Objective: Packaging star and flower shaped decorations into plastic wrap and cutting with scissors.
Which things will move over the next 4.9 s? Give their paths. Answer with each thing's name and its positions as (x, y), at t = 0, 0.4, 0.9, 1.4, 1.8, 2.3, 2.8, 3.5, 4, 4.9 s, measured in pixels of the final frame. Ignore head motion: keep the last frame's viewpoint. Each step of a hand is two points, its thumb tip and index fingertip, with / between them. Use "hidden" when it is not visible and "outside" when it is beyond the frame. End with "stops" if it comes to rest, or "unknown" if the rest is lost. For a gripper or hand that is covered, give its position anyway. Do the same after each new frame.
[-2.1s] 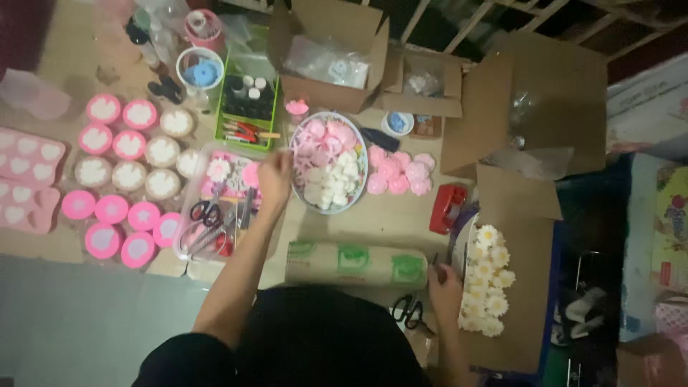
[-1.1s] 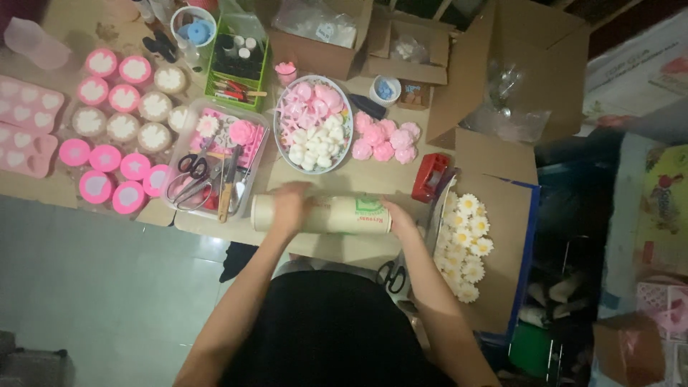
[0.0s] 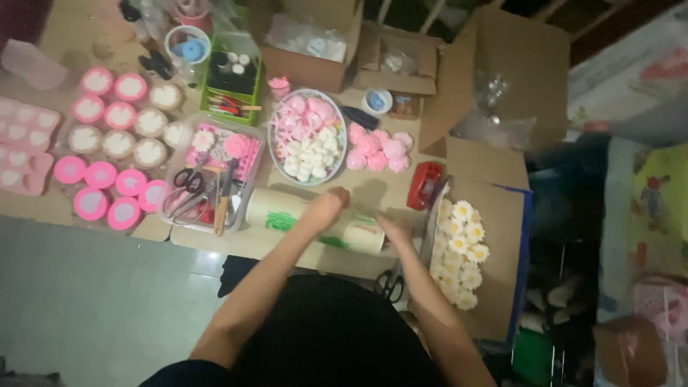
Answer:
roll of plastic wrap with green print: (316, 221) (303, 220) (298, 217) (318, 214) (329, 219) stops
pale pink starfish decoration: hidden hidden (278, 141) (350, 172) (357, 199) (347, 206) (350, 205) (350, 208) (354, 204) (351, 212)
large black-handled scissors: (392, 278) (392, 278) (392, 278) (392, 278) (392, 278) (392, 278) (392, 278) (392, 278) (392, 278) (407, 279)
left hand: (341, 205)/(343, 201) (340, 220)/(343, 212) (339, 224)/(343, 218) (338, 197)/(344, 193) (348, 194)/(347, 189) (348, 192)/(347, 188) (350, 187)/(348, 183) (351, 202)/(350, 198) (358, 210)/(358, 199) (358, 205)/(353, 211)
right hand: (382, 215)/(383, 217) (306, 155)/(306, 148) (277, 150)/(279, 131) (351, 172)/(349, 170) (360, 197)/(358, 197) (361, 199)/(348, 198) (350, 215)/(345, 203) (348, 216)/(347, 201) (353, 214)/(357, 209) (391, 294)/(411, 288)

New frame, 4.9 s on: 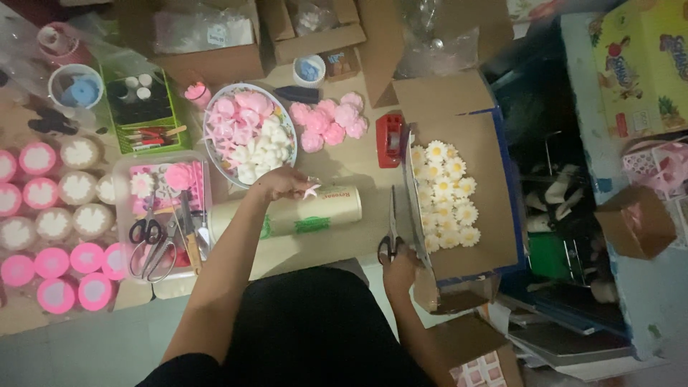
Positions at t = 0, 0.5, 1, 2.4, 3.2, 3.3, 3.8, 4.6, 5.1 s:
pale pink starfish decoration: (311, 191) (312, 188) (313, 189) (312, 173) (411, 138) (422, 141) (437, 143) (471, 195) (478, 244)
large black-handled scissors: (392, 233) (385, 269) (342, 225) (315, 218) (434, 237) stops
small piece of clear plastic wrap: hidden hidden hidden (312, 168) (422, 133) (432, 130) (450, 139) (483, 185) (490, 229)
left hand: (314, 182)/(312, 189) (314, 182)/(313, 184) (317, 182)/(312, 188) (311, 171)/(307, 171) (395, 131)/(406, 137) (409, 133)/(415, 138) (436, 137)/(439, 143) (472, 185)/(460, 191) (474, 234)/(467, 242)
right hand: (382, 254)/(399, 241) (388, 278)/(379, 284) (358, 224)/(337, 241) (331, 234)/(341, 223) (383, 207)/(383, 203) (419, 178)/(413, 163) (444, 164)/(447, 161) (479, 184)/(495, 183) (467, 232)/(486, 171)

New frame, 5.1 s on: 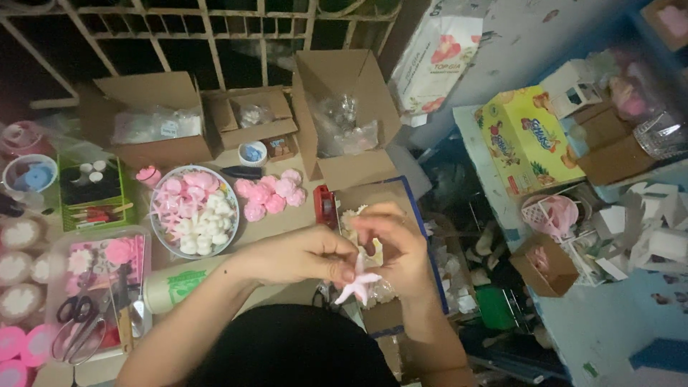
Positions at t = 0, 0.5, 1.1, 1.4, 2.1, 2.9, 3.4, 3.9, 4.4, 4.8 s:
pale pink starfish decoration: (358, 285) (350, 277) (345, 271) (336, 240) (328, 241) (340, 273) (329, 284) (326, 261) stops
small piece of clear plastic wrap: (365, 271) (361, 285) (353, 268) (345, 237) (343, 238) (346, 272) (336, 285) (339, 266) (339, 259) (341, 255)
left hand: (353, 277)/(356, 285) (344, 235)/(362, 257) (335, 267)/(348, 253) (328, 244)/(334, 230) (321, 245)/(326, 230) (330, 266)/(330, 238) (324, 274)/(336, 250) (325, 271)/(320, 225) (323, 268)/(327, 258) (327, 268)/(330, 260)
right hand: (346, 275)/(354, 225) (360, 277)/(355, 258) (364, 260)/(345, 249) (369, 260)/(358, 244) (356, 248)/(360, 249) (333, 269)/(345, 257) (333, 280)/(337, 265) (348, 276)/(340, 257) (348, 260)/(353, 258) (351, 241)/(352, 243)

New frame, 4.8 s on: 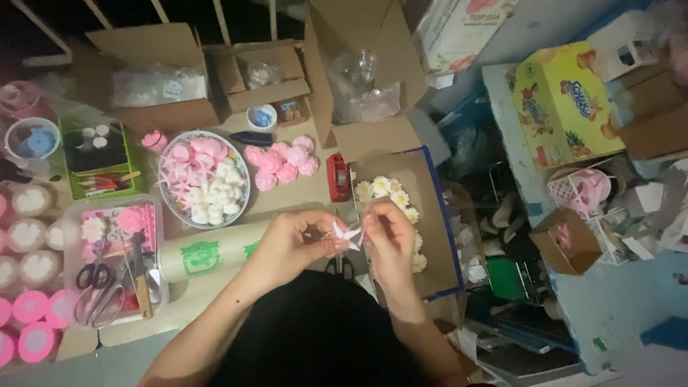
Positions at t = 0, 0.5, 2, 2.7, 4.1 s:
roll of plastic wrap with green print: (228, 250) (228, 250) (228, 250) (228, 250) (208, 258)
pale pink starfish decoration: (342, 236) (337, 216) hidden hidden (296, 243)
small piece of clear plastic wrap: (356, 232) (355, 218) (452, 227) hidden hidden
left hand: (341, 246)/(345, 237) (339, 221)/(332, 212) (310, 215)/(317, 212) (246, 297)/(236, 292) (178, 265)/(172, 255)
right hand: (368, 218)/(368, 220) (374, 213)/(371, 213) (462, 223)/(463, 221) (384, 261)/(388, 256) (304, 241)/(297, 238)

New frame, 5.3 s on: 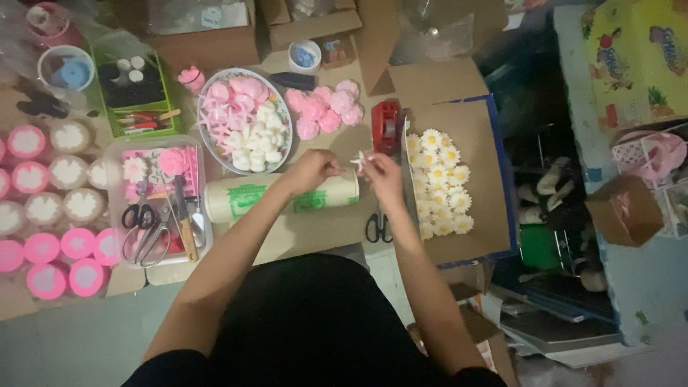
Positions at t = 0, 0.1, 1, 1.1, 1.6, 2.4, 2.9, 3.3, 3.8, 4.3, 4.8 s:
pale pink starfish decoration: (360, 161) (347, 159) (331, 172) (332, 173) (332, 175) (333, 171) (336, 170) (335, 167) (333, 173) stops
large black-handled scissors: (380, 217) (380, 217) (380, 217) (380, 217) (380, 217) (380, 217) (380, 217) (380, 217) (377, 218) (382, 249) (381, 219)
left hand: (338, 174)/(336, 169) (335, 172)/(335, 167) (331, 157)/(330, 156) (331, 157)/(330, 156) (327, 154)/(327, 151) (326, 171)/(328, 166) (330, 164)/(330, 165) (334, 177)/(327, 168) (333, 175)/(332, 175) stops
right hand: (367, 160)/(366, 158) (354, 157)/(353, 153) (339, 183)/(332, 167) (335, 185)/(333, 167) (330, 184)/(327, 169) (331, 175)/(346, 154) (333, 176)/(336, 166) (332, 174)/(342, 169) (369, 234)/(384, 225) (379, 274)/(401, 259) (386, 240)/(400, 224)

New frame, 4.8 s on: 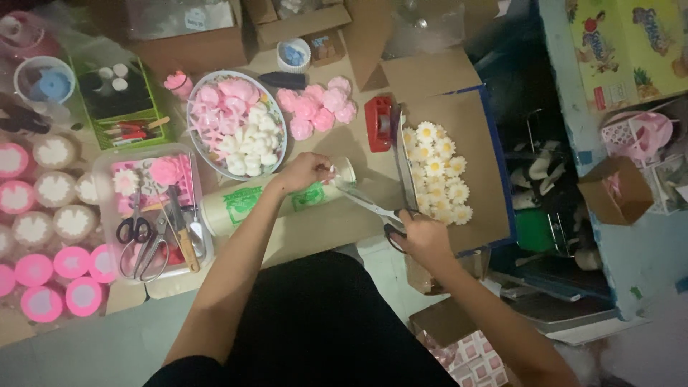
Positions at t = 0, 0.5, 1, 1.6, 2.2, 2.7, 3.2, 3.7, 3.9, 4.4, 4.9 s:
pale pink starfish decoration: (333, 174) (328, 169) (325, 165) (320, 142) (383, 98) (457, 108) (482, 100) (466, 103) (458, 98) (452, 79) (450, 84)
large black-handled scissors: (383, 214) (373, 218) (359, 211) (331, 200) (373, 198) (422, 194) stops
small piece of clear plastic wrap: hidden hidden hidden (319, 139) (389, 93) (462, 112) (469, 104) (466, 112) (459, 108) (466, 95) (472, 87)
left hand: (332, 175)/(328, 176) (327, 168)/(326, 170) (325, 165)/(325, 163) (317, 137)/(320, 141) (369, 93)/(377, 100) (460, 118)/(460, 109) (484, 118)/(481, 64) (470, 113)/(466, 82) (462, 109)/(459, 92) (450, 85)/(447, 85) (451, 87)/(443, 90)
right hand: (391, 236)/(403, 218) (377, 239)/(389, 215) (366, 232)/(376, 213) (332, 219)/(343, 207) (377, 211)/(376, 203) (461, 129)/(467, 110) (478, 118)/(475, 110) (471, 117)/(471, 108) (465, 114)/(466, 106) (477, 103)/(477, 97) (490, 99)/(491, 100)

